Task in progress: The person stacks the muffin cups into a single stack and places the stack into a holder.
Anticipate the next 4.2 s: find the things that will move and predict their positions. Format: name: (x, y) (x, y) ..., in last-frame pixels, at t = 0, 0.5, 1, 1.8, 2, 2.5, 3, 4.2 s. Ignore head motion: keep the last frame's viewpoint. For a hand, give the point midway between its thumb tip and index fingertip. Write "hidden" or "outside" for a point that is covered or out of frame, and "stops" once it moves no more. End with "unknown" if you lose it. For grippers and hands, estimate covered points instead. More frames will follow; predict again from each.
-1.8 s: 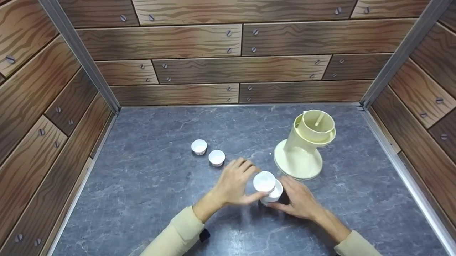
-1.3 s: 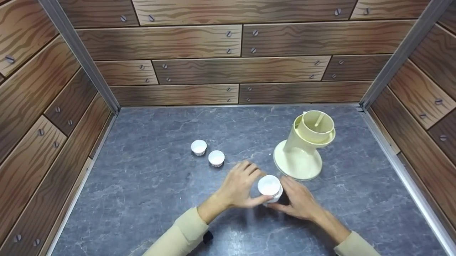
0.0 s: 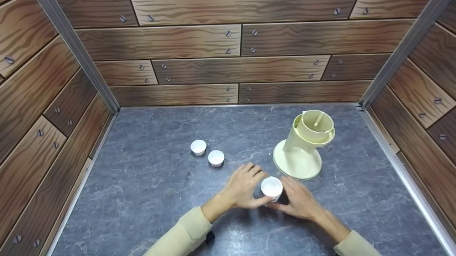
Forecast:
left hand: (277, 190) (277, 190) (272, 188) (247, 175) (242, 172) (232, 163) (228, 159) (226, 161)

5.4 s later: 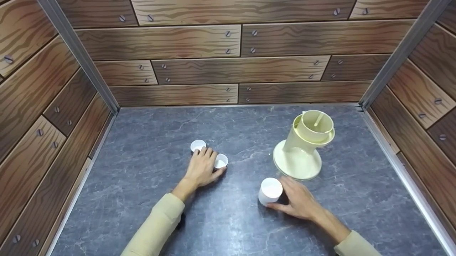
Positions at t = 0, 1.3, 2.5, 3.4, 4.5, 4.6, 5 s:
white muffin cup: (221, 161) (233, 166) (245, 174) (253, 181) (267, 186) (268, 187) (271, 187)
left hand: (227, 164) (240, 167) (253, 175) (261, 182) (275, 187) stops

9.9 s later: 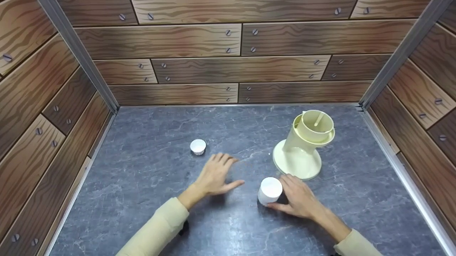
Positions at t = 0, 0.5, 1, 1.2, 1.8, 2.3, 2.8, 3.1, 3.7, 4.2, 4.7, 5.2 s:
white muffin cup: (198, 146) (198, 146) (198, 146) (198, 146) (198, 146) (198, 146) (198, 146) (199, 146) (202, 148) (207, 151) (212, 153) (219, 156)
left hand: (247, 172) (226, 161) (213, 154) (210, 152) (207, 149) (206, 150) (205, 151) (206, 150) (209, 152) (214, 155) (219, 157) (226, 160)

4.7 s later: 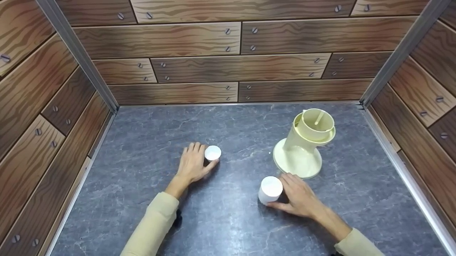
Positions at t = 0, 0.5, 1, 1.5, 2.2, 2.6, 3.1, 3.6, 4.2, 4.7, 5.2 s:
white muffin cup: (212, 153) (219, 156) (228, 158) (238, 165) (247, 171) (253, 175) (261, 177) (270, 182) (271, 185) (272, 187) hidden
left hand: (220, 157) (226, 160) (235, 162) (245, 167) (254, 173) (260, 176) (269, 179) (275, 183) (277, 187) stops

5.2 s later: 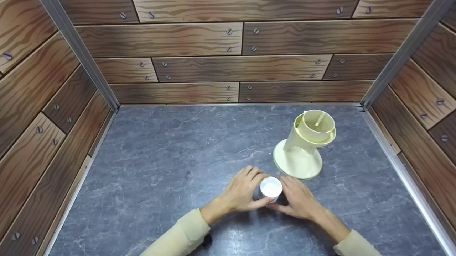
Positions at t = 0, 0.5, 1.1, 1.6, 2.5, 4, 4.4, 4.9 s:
stack of white muffin cups: (271, 191) (270, 190) (270, 190) (270, 190) (271, 184) (289, 158) (296, 150) (306, 140)
left hand: (278, 189) (277, 189) (276, 190) (277, 189) (278, 183) (290, 162) (295, 157) (302, 146)
right hand: (275, 195) (273, 195) (272, 196) (272, 196) (275, 189) (292, 165) (299, 159) (309, 150)

